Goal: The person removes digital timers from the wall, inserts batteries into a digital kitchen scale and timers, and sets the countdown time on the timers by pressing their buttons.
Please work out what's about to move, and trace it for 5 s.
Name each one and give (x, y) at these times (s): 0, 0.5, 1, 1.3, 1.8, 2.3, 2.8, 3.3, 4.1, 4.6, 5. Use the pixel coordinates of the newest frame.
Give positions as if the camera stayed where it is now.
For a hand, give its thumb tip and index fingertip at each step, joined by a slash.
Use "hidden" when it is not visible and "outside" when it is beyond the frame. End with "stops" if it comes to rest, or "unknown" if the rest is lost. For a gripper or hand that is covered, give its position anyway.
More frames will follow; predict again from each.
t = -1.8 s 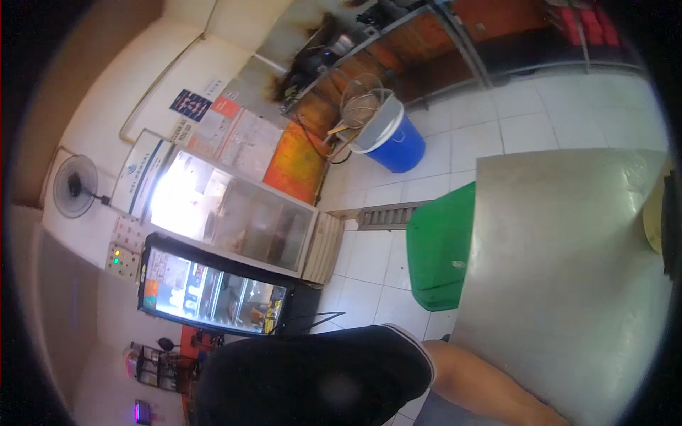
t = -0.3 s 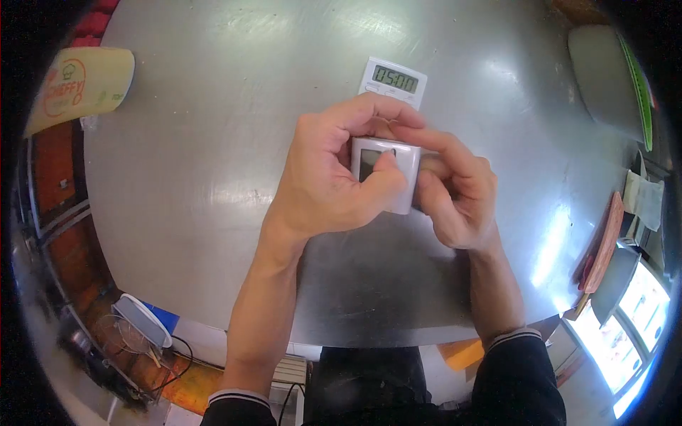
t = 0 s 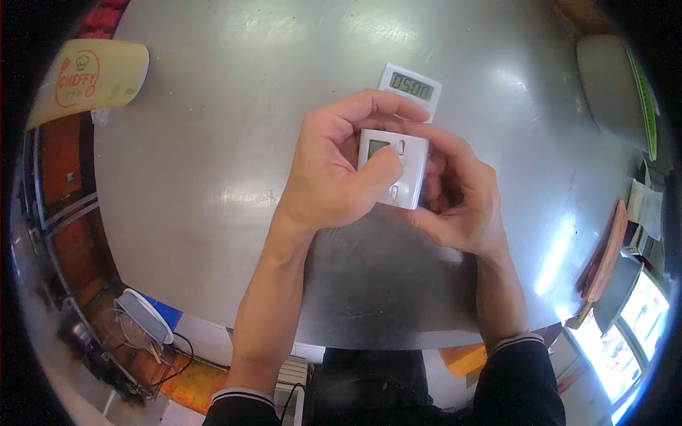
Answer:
white digital timer with blank display: (392, 168) (396, 170) (391, 174) (392, 175) (391, 175) (411, 160) (427, 183) (439, 156) (432, 153) (402, 171) (400, 168)
left hand: (407, 156)/(419, 119) (399, 162)/(417, 121) (400, 167)/(414, 125) (401, 170)/(416, 127) (393, 171)/(410, 127) (421, 183)/(426, 101) (421, 259)/(425, 88) (442, 203)/(441, 104) (429, 168)/(435, 94) (416, 157)/(412, 130) (410, 155)/(410, 128)
right hand: (405, 207)/(409, 129) (404, 204)/(411, 133) (404, 206)/(408, 137) (404, 206)/(406, 140) (405, 209)/(406, 140) (409, 202)/(427, 125) (411, 209)/(445, 132) (417, 195)/(472, 141) (418, 191)/(472, 140) (403, 199)/(433, 146) (400, 198)/(426, 144)

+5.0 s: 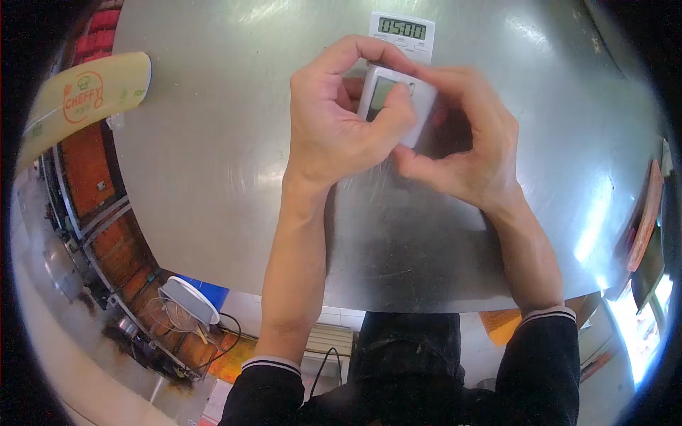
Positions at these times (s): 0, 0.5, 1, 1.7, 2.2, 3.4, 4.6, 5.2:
white digital timer with blank display: (396, 106) (405, 133) (394, 130) (389, 138) (386, 143) (388, 139) (393, 168) (393, 168)
white digital timer showing digits: (401, 37) (401, 37) (401, 37) (401, 37) (401, 37) (401, 37) (401, 37) (431, 71)
left hand: (405, 92)/(400, 64) (405, 130)/(399, 93) (398, 129)/(398, 104) unknown
right hand: (406, 140)/(419, 76) (405, 171)/(410, 84) (402, 171)/(405, 83) unknown

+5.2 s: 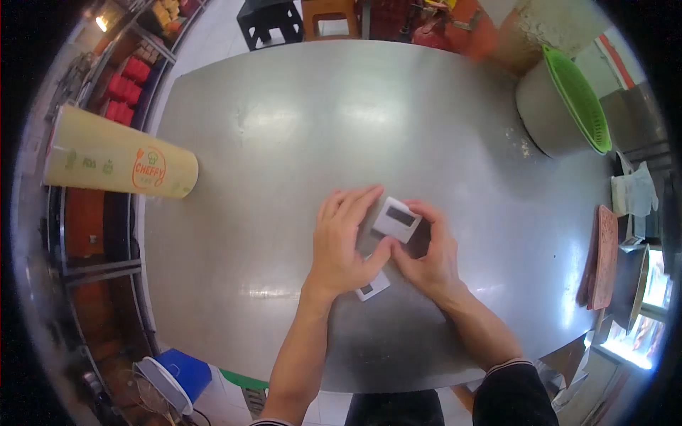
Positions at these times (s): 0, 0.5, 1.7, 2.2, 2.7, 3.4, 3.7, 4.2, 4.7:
white digital timer showing digits: (397, 219) (386, 221) (387, 234) (388, 232) (396, 231) (396, 236) stops
left hand: (380, 232)/(379, 188) (386, 232)/(382, 193) (385, 247)/(394, 219) (389, 244)/(394, 214) (399, 242)/(390, 213) (397, 249)/(395, 211) stops
right hand: (397, 240)/(417, 206) (411, 234)/(406, 207) (400, 249)/(406, 234) (402, 246)/(407, 233) (412, 240)/(404, 219) (408, 248)/(400, 213) stops

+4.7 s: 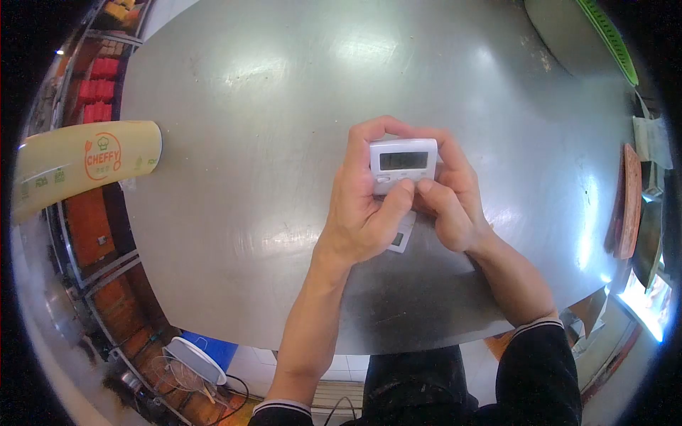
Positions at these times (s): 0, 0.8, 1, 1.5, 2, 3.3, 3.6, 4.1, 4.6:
white digital timer with blank display: (400, 233) (400, 233) (400, 233) (400, 233) (400, 233) outside hidden hidden hidden
white digital timer showing digits: (403, 166) (402, 163) (400, 164) (402, 161) (406, 130) (411, 143) (411, 143) hidden hidden
left hand: (403, 180)/(397, 128) (403, 175)/(391, 122) (403, 180)/(391, 122) (397, 188)/(381, 118) (310, 137)/(318, 112) (251, 113)/(275, 120) (244, 101)/(268, 110) (304, 88)/(309, 84) (287, 256)/(292, 245)
right hand: (422, 181)/(405, 133) (421, 181)/(404, 135) (422, 176)/(405, 133) (425, 179)/(406, 130) (419, 149)/(420, 108) unknown

